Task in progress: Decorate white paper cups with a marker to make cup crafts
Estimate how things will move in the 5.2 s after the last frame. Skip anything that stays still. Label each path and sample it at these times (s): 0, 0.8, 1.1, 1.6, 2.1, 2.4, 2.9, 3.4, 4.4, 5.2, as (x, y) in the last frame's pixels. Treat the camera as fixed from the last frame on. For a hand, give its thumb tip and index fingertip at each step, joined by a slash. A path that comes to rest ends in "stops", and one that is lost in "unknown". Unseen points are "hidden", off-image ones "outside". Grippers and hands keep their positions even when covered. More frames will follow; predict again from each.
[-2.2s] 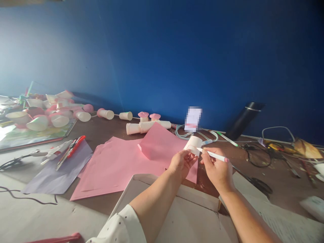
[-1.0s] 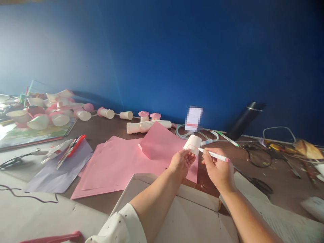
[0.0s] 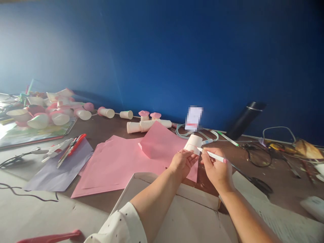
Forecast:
right hand: (203, 152)/(204, 150) (203, 152)/(204, 151) (202, 152)/(204, 151) (202, 152)/(204, 151) (202, 153)/(203, 152) stops

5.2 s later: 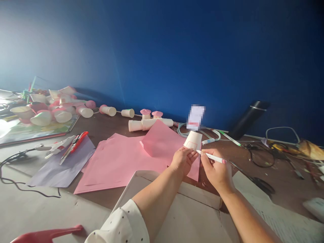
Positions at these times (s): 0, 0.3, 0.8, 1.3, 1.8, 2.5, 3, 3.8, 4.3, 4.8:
white marker with pink end: (211, 157) (220, 157) (217, 157) (215, 157) (216, 157) (216, 157) (216, 157) (215, 156) stops
right hand: (203, 154)/(204, 153) (209, 154)/(212, 150) (207, 154)/(209, 150) (206, 154)/(207, 150) (206, 154)/(207, 150) (207, 153)/(208, 150) (207, 153)/(208, 150) (206, 152)/(208, 149) (206, 152)/(208, 150) (205, 153)/(206, 152)

